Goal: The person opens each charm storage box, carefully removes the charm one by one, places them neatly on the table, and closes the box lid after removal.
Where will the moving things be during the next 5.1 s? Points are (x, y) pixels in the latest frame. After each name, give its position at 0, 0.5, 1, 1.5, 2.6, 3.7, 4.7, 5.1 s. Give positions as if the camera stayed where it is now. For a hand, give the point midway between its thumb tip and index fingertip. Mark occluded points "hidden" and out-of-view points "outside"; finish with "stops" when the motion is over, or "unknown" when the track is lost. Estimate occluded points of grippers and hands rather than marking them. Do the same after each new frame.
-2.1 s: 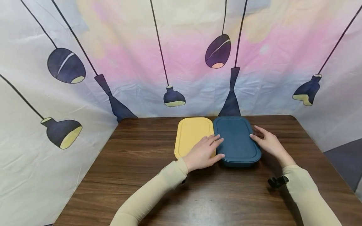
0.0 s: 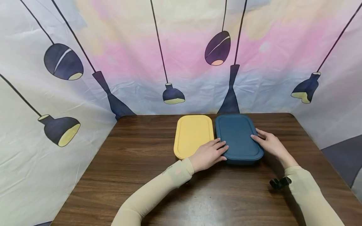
dark blue box lid: (238, 137) (237, 135) (236, 134) (236, 130) (235, 112) (203, 105) (158, 113) (147, 120)
right hand: (250, 132) (249, 130) (249, 128) (249, 123) (251, 104) (218, 109) (177, 135) (164, 143)

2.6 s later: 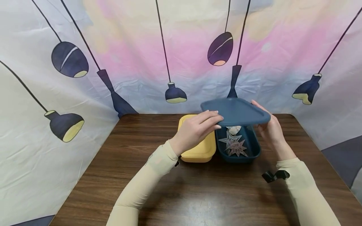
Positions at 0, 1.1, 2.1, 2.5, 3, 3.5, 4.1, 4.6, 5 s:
dark blue box lid: (236, 112) (206, 104) (160, 111) (150, 118) (145, 132) (146, 138) (151, 139) (153, 139) (154, 140)
left hand: (218, 124) (181, 93) (133, 81) (126, 88) (130, 103) (132, 110) (137, 114) (137, 121) (139, 122)
right hand: (252, 104) (219, 108) (179, 134) (166, 141) (157, 154) (157, 159) (164, 156) (163, 154) (164, 153)

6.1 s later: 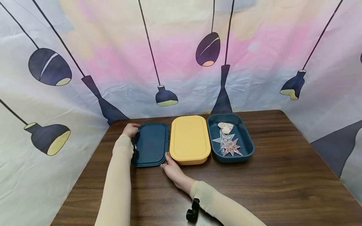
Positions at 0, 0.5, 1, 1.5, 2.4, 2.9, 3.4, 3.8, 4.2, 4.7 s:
left hand: (134, 128) (133, 129) (132, 129) (127, 124) (160, 115) (167, 119) (170, 122) stops
right hand: (159, 158) (159, 157) (159, 157) (149, 153) (203, 139) (210, 158) (202, 160) stops

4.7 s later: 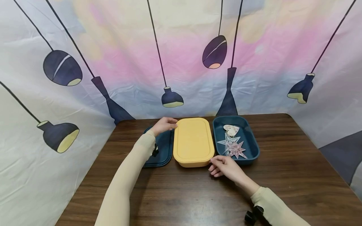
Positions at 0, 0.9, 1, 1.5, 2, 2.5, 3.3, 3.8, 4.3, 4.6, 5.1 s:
yellow box lid: (194, 140) (194, 140) (194, 140) (194, 139) (195, 133) (192, 122) (179, 114) (175, 116) (174, 120) (173, 123) (170, 129)
left hand: (173, 123) (174, 122) (174, 121) (175, 121) (175, 114) (165, 104) (148, 98) (144, 97) (142, 100) (141, 106) (136, 117)
right hand: (205, 162) (206, 162) (206, 162) (205, 162) (207, 159) (207, 148) (198, 141) (198, 141) (198, 140) (200, 138) (197, 131)

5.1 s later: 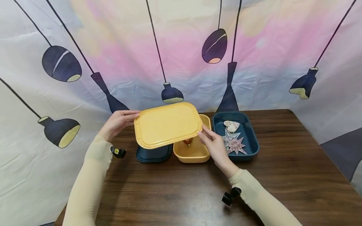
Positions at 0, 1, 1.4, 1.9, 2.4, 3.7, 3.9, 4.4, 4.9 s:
yellow box lid: (168, 125) (147, 121) (142, 123) (137, 129) (138, 134) (139, 144) stops
left hand: (135, 113) (114, 126) (112, 132) (110, 140) (112, 147) (114, 159) stops
right hand: (196, 128) (165, 123) (152, 131) (145, 140) (145, 148) (145, 153) stops

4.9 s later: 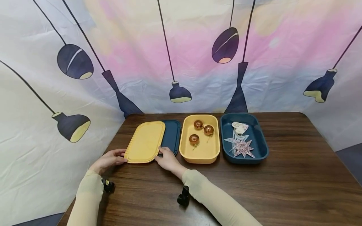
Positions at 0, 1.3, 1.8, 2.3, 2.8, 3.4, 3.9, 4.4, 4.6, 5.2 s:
left hand: (122, 156) (122, 155) (120, 148) (131, 130) (162, 131) (180, 145) (180, 148) stops
right hand: (152, 151) (151, 152) (150, 151) (159, 139) (184, 122) (191, 112) (187, 114) (185, 129) (187, 133) (188, 137)

